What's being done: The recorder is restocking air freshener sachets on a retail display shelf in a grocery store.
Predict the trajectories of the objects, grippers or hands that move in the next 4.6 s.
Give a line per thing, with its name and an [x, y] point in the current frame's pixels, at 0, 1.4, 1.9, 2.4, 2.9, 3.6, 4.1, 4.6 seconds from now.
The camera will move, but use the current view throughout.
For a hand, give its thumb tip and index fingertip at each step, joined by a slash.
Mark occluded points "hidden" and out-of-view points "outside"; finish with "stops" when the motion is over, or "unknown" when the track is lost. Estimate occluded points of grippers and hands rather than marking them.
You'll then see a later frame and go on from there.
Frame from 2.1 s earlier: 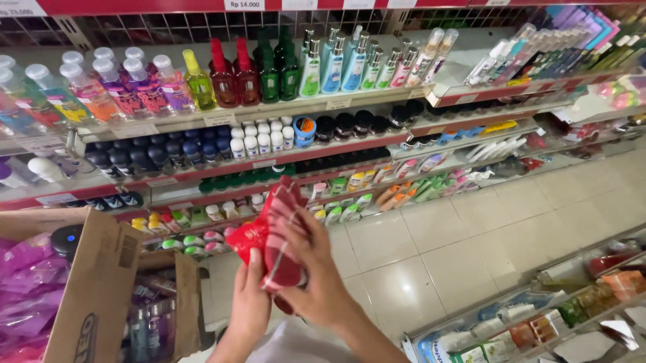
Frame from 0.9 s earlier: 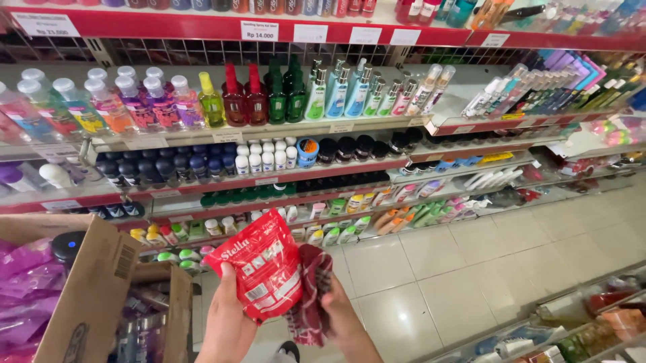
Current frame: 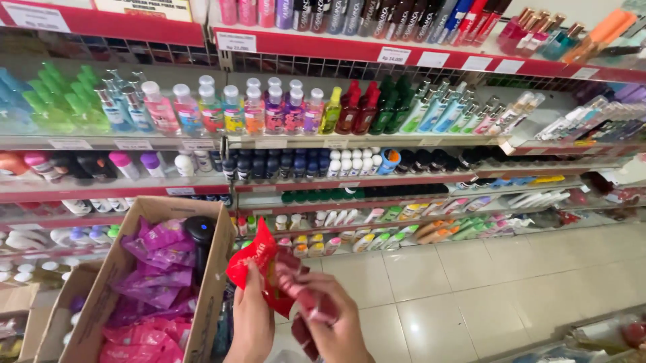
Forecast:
red Stella air freshener sachet: [258, 264] [151, 310] [67, 336] [184, 289] [183, 295] [102, 322] [79, 330] [72, 320]
red plaid cloth: [306, 297] [243, 311] [169, 346] [138, 359] stops
black handheld barcode scanner: [200, 234] [200, 234] [200, 234] [200, 234] [200, 234] [196, 238] [190, 239] [170, 215]
left hand: [251, 263]/[269, 257] [171, 326]/[178, 300] [101, 342]/[91, 319] [158, 340]/[148, 298] [172, 336]/[162, 315] [132, 352]/[123, 322] outside/[74, 329] [109, 354]/[54, 320]
right hand: [296, 311]/[299, 291] [252, 317]/[246, 284] outside/[146, 359] [192, 321]/[200, 284] [232, 282]/[204, 305] [166, 258]/[192, 255] [174, 263]/[201, 241] [155, 242]/[161, 234]

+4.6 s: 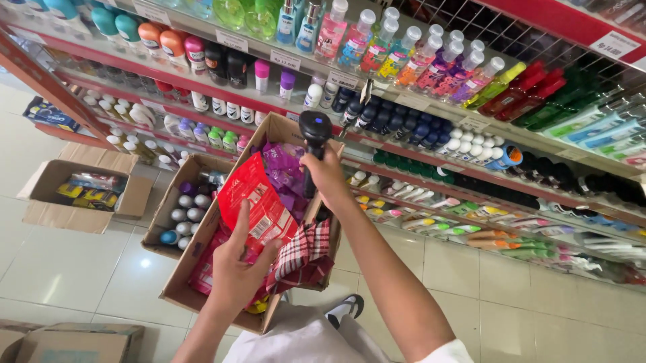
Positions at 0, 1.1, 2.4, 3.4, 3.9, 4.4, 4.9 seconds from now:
red Stella air freshener sachet: [255, 206] [267, 209] [330, 216] [478, 262] [541, 278] [632, 309] outside
black handheld barcode scanner: [314, 138] [339, 205] [326, 159] stops
left hand: [277, 246]/[243, 199] [289, 240]/[251, 194] [336, 254]/[304, 196] [454, 250]/[453, 244] [526, 267]/[527, 257] outside [632, 226]/[635, 199]
right hand: [303, 160]/[305, 154] [327, 219]/[325, 214] [368, 235]/[349, 232] [504, 262]/[497, 256] [563, 270]/[548, 267] outside outside

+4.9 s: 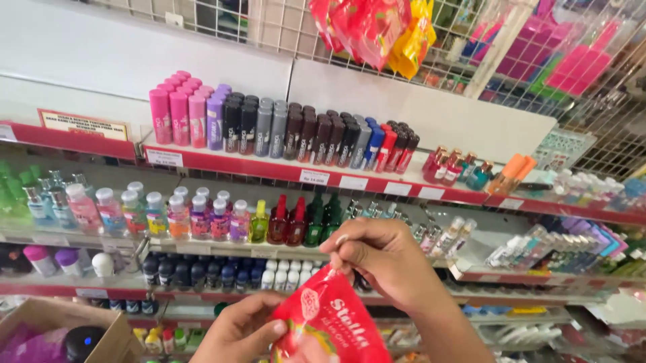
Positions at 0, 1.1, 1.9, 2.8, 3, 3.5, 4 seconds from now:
red Stella air freshener sachet: [325, 327] outside outside outside outside stops
left hand: [283, 329]/[294, 300] [270, 8]/[269, 4] outside [272, 10]/[269, 10] [260, 4]/[261, 2] [268, 159]/[267, 145] outside
right hand: [345, 249]/[330, 247] outside outside outside [277, 34]/[282, 19] [211, 216]/[252, 166] outside

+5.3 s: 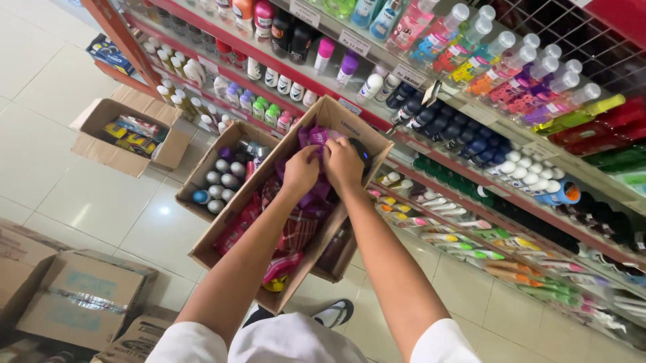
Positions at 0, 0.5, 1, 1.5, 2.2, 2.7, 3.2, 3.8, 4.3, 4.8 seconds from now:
red plaid cloth: [294, 224] [294, 224] [294, 224] [294, 224] [277, 197] [327, 215] [403, 242] [478, 301] [531, 319] outside
purple Stella air freshener sachet: [318, 144] [325, 131] [360, 221] [349, 256] [298, 243] [274, 231] [304, 228] [417, 238] [480, 335] [532, 345]
left hand: [316, 155]/[316, 146] [324, 155]/[311, 132] [340, 224]/[340, 250] [327, 261]/[337, 264] [262, 232]/[298, 225] [257, 222]/[298, 203] [272, 212]/[324, 208] [390, 245]/[436, 257] [470, 330]/[480, 299] [494, 328]/[519, 355]
right hand: [324, 147]/[328, 143] [342, 122]/[336, 125] [381, 251]/[373, 254] [382, 286]/[382, 296] [325, 229]/[325, 223] [288, 240]/[291, 223] [441, 277]/[405, 233] [432, 315]/[475, 277] [549, 314]/[522, 287] outside

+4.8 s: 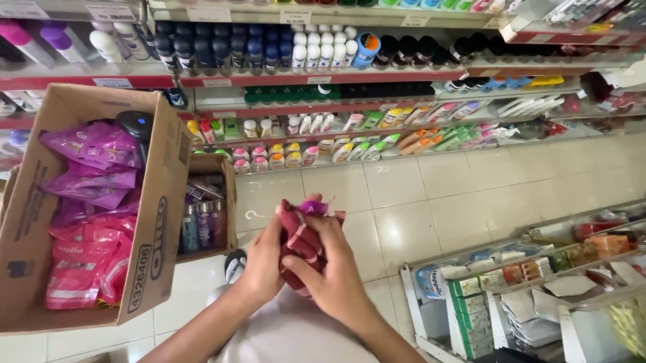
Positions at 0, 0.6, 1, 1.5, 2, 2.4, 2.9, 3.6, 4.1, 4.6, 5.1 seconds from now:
red plaid cloth: [302, 242] [384, 182] [383, 191] [417, 194] [405, 205] [423, 209] [417, 214] [433, 225] [467, 175] [400, 194] [415, 198]
purple Stella air freshener sachet: [313, 208] [358, 207] [395, 154] [392, 218] [395, 210] [417, 207] [405, 200] [417, 185] [410, 216] [386, 147] [373, 217]
left hand: [273, 219]/[304, 225] [341, 194]/[368, 188] [355, 193]/[382, 184] [381, 208]/[400, 189] [381, 220]/[396, 188] [437, 251]/[435, 193] [404, 242]/[424, 212] [401, 247]/[416, 236] [409, 236]/[427, 224] [351, 211]/[365, 220] [363, 222]/[387, 222]
right hand: [294, 257]/[315, 206] [382, 182]/[390, 171] [401, 186]/[425, 162] [423, 196]/[440, 178] [420, 203]/[420, 189] [447, 218]/[457, 191] [427, 251]/[459, 203] [455, 273]/[474, 219] [476, 202]/[493, 169] [408, 221]/[445, 189] [414, 215]/[431, 189]

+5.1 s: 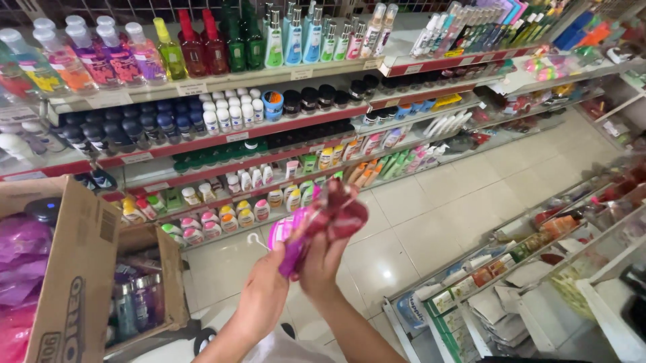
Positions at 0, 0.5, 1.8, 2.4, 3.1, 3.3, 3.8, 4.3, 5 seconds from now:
red plaid cloth: [335, 215] [323, 228] [317, 242] [316, 245] [321, 205] [283, 223] [223, 198] [219, 215] [210, 252]
purple Stella air freshener sachet: [291, 238] [290, 258] [311, 201] [294, 234] [277, 244] [256, 250] [189, 253] [134, 237] [135, 254]
left hand: [279, 245]/[307, 241] [282, 267]/[302, 251] [271, 246]/[289, 212] [266, 244]/[290, 218] [269, 284]/[292, 233] [244, 282]/[279, 235] [192, 253]/[230, 222] [84, 242]/[139, 206] [2, 245]/[78, 206]
right hand: [321, 227]/[337, 202] [305, 250]/[310, 223] [307, 267]/[316, 226] [297, 271]/[314, 225] [307, 249]/[303, 221] [265, 263]/[275, 226] [207, 226]/[232, 180] [216, 238]/[214, 197] [208, 249]/[202, 243]

